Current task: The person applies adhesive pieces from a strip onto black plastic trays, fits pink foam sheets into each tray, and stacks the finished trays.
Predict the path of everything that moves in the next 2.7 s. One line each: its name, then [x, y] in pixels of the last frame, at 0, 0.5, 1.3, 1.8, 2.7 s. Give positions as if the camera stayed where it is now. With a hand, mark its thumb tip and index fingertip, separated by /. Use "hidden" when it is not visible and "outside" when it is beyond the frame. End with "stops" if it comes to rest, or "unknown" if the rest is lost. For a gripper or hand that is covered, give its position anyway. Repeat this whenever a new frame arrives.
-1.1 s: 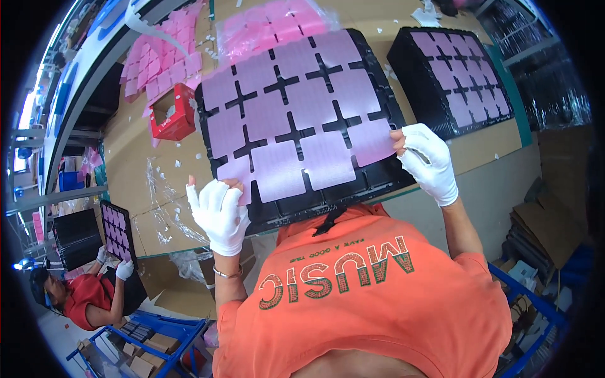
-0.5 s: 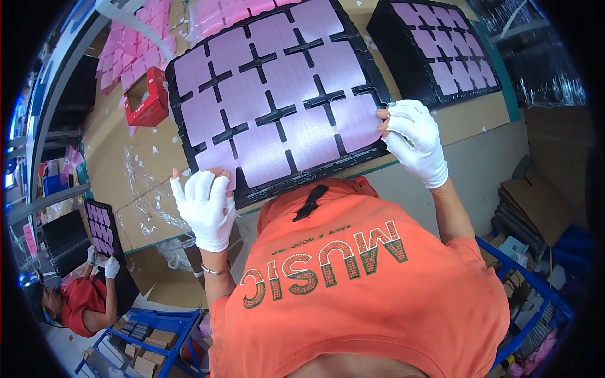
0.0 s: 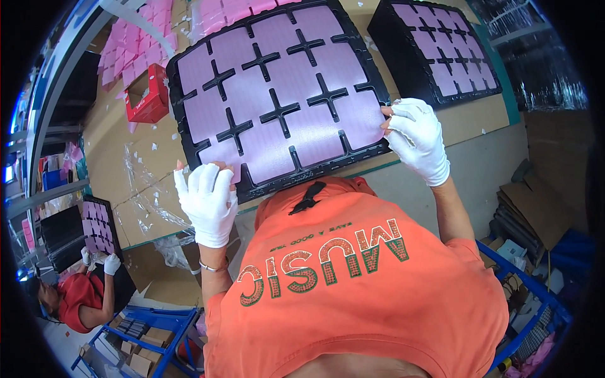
left hand: [223, 184]/[228, 173] [254, 207]/[220, 191] [262, 206]/[232, 176] [254, 199]/[225, 174] [211, 86]/[199, 81]
right hand: [392, 132]/[390, 127] [394, 160]/[404, 138] [371, 162]/[372, 133] [365, 154]/[365, 123] [323, 53]/[326, 33]

